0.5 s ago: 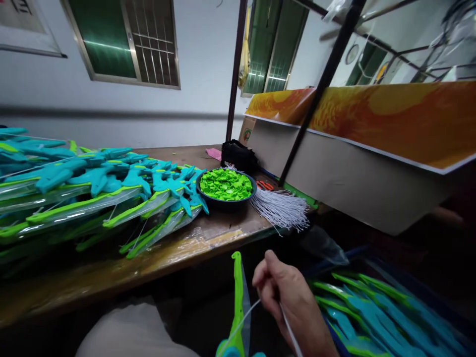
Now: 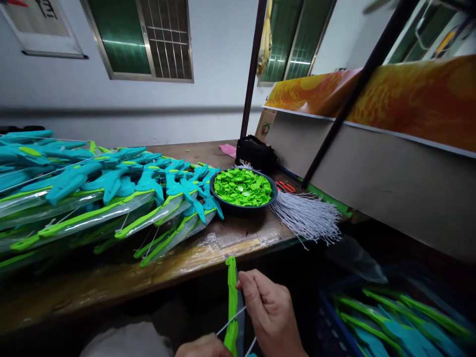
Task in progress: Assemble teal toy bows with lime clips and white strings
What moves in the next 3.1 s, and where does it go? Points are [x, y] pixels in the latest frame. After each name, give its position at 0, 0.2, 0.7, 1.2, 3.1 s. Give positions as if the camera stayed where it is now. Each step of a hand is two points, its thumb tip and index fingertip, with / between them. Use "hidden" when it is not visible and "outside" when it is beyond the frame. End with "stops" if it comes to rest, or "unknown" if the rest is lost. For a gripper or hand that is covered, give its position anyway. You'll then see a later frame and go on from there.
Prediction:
teal and lime toy bow: [232, 327] [235, 284] [244, 311] [255, 313] outside
white string: [232, 319] [216, 312] [252, 302] [257, 311] outside
right hand: [242, 275]/[238, 298] [214, 330]/[217, 331] [257, 266]/[251, 273] [267, 266]/[259, 271] unknown

